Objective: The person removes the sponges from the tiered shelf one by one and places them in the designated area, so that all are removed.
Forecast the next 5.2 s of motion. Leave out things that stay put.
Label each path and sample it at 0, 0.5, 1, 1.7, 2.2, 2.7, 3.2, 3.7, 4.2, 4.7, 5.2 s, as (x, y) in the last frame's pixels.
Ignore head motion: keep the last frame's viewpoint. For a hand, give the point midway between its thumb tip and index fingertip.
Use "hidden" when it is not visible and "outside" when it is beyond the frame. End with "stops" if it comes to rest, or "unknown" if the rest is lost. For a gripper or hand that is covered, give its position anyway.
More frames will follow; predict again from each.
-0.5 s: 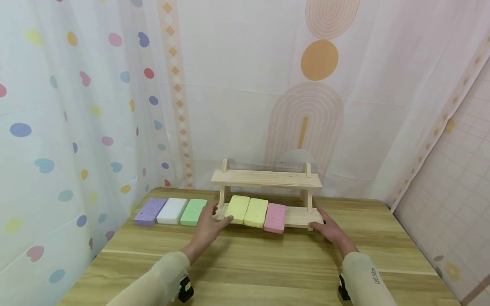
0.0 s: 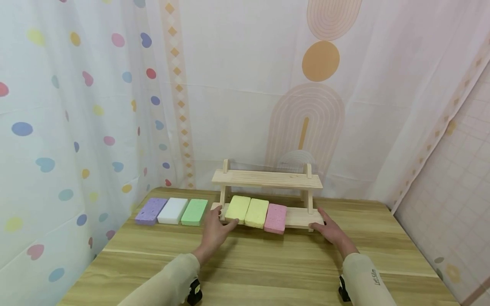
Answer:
yellow sponge: (238, 209) (238, 209) (238, 209) (237, 207) (237, 207) (234, 208) (229, 209) (212, 214) (194, 230) (188, 238) (184, 240)
left hand: (219, 211) (223, 212) (224, 213) (223, 212) (223, 211) (220, 212) (214, 214) (197, 221) (181, 237) (175, 245) (172, 245)

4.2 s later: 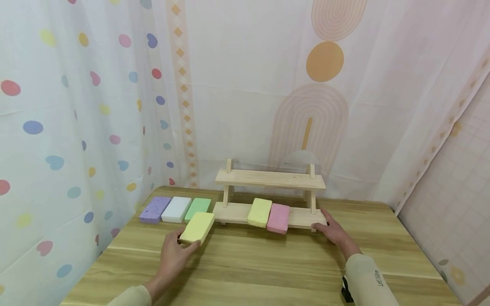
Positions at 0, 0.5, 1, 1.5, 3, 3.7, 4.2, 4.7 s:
yellow sponge: (198, 229) (192, 236) (188, 238) stops
left hand: (185, 235) (179, 243) (176, 243) (171, 241) (200, 223) (218, 219) (229, 218) (240, 215)

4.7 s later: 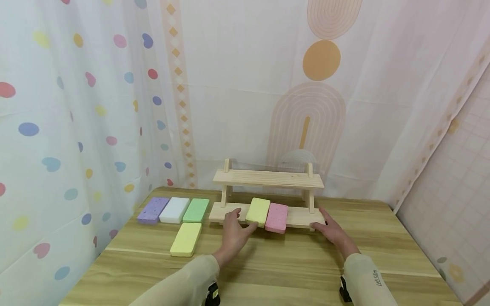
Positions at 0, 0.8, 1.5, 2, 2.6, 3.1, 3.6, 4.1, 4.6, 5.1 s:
yellow sponge: (258, 212) (257, 211) (257, 211) (257, 210) (257, 209) (250, 206) (235, 201) (221, 198) (204, 196) (184, 198)
left hand: (238, 215) (243, 214) (242, 213) (241, 213) (244, 213) (236, 209) (220, 205) (206, 203) (190, 202) (172, 203)

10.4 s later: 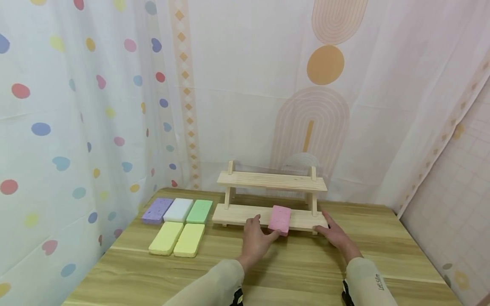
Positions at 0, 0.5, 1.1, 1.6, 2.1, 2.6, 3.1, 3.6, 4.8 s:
pink sponge: (279, 220) (280, 219) (280, 219) (277, 218) (262, 214) (245, 211) (230, 208) (214, 204) (167, 213)
left hand: (259, 222) (269, 226) (269, 226) (264, 224) (250, 220) (234, 215) (219, 213) (201, 211) (154, 218)

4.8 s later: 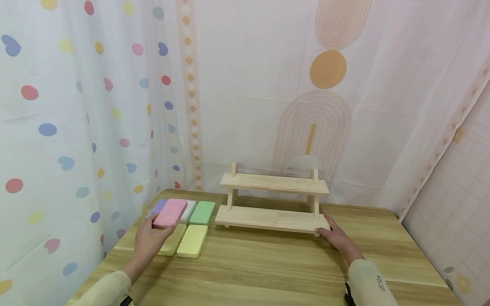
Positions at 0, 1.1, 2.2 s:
pink sponge: (170, 213) (142, 230) (145, 239)
left hand: (158, 218) (130, 234) (126, 237)

